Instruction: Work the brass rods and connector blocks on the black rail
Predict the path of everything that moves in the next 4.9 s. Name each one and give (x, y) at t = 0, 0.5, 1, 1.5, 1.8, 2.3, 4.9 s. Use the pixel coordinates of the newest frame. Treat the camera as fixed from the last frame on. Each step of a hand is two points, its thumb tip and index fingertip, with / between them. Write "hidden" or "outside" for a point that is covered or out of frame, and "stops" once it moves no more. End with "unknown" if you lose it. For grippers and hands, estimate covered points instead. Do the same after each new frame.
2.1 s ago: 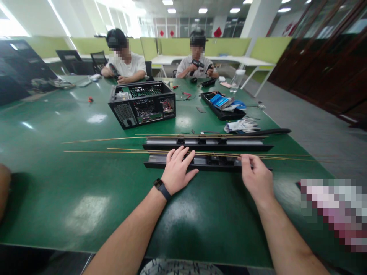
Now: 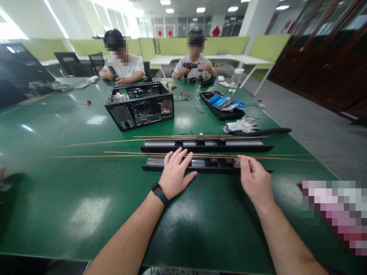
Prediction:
left hand: (195, 171)/(193, 154) (192, 167)/(193, 152) (185, 163)/(192, 153) (190, 163)/(194, 154) (189, 163)/(193, 153) (188, 163)/(193, 154) (191, 165)/(192, 153)

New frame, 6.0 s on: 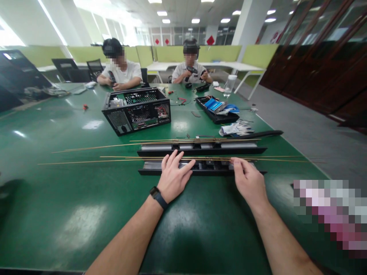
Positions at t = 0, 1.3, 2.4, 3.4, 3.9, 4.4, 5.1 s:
long thin brass rod: (181, 160) (184, 160) (188, 160) (192, 159) (196, 159) stops
right hand: (236, 161)/(231, 159) (239, 160)/(235, 160) (240, 160)/(236, 159) (238, 161)/(235, 161) (242, 160)/(240, 161) (244, 160)/(241, 160) (244, 159)/(243, 159)

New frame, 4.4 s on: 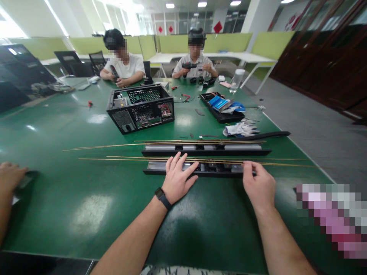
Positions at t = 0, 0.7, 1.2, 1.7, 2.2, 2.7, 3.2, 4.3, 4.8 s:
long thin brass rod: (201, 161) (201, 162) (204, 161) (206, 161) (207, 161) (211, 161) stops

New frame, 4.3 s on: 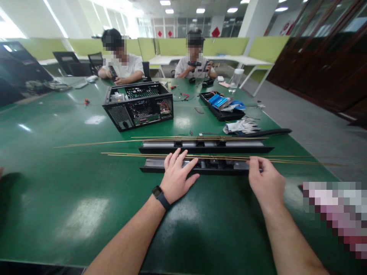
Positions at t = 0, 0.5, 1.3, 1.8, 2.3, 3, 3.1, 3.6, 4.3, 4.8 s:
left hand: (196, 175)/(197, 160) (196, 174)/(197, 160) (195, 173)/(197, 160) (195, 173)/(197, 160) (196, 174)/(196, 159) (194, 172)/(195, 158) (194, 171)/(194, 157) (191, 168)/(192, 156) stops
right hand: (252, 159)/(249, 159) (249, 159)/(246, 160) (252, 158)/(248, 161) (252, 159)/(250, 160) (251, 159)/(249, 160) (248, 159)/(247, 160) (247, 158)/(247, 160) (242, 158)/(244, 157) stops

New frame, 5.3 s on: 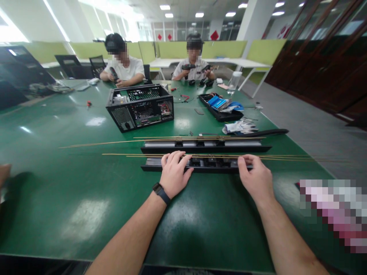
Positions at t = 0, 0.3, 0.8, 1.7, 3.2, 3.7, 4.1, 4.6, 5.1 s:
black rail with connector blocks: (205, 165) (205, 165) (205, 165) (205, 165) (202, 174) (200, 190) stops
long thin brass rod: (215, 157) (216, 157) (218, 157) (214, 158) (211, 161) (211, 175) stops
left hand: (192, 167)/(192, 157) (192, 168)/(192, 157) (192, 168)/(192, 158) (192, 169)/(192, 158) (191, 172)/(190, 161) (187, 189)/(186, 176) (187, 192)/(184, 179) stops
right hand: (240, 158)/(242, 158) (241, 158)/(243, 159) (241, 158)/(242, 159) (242, 158)/(243, 159) (243, 163)/(243, 164) (245, 179)/(244, 178) (247, 182)/(245, 179) stops

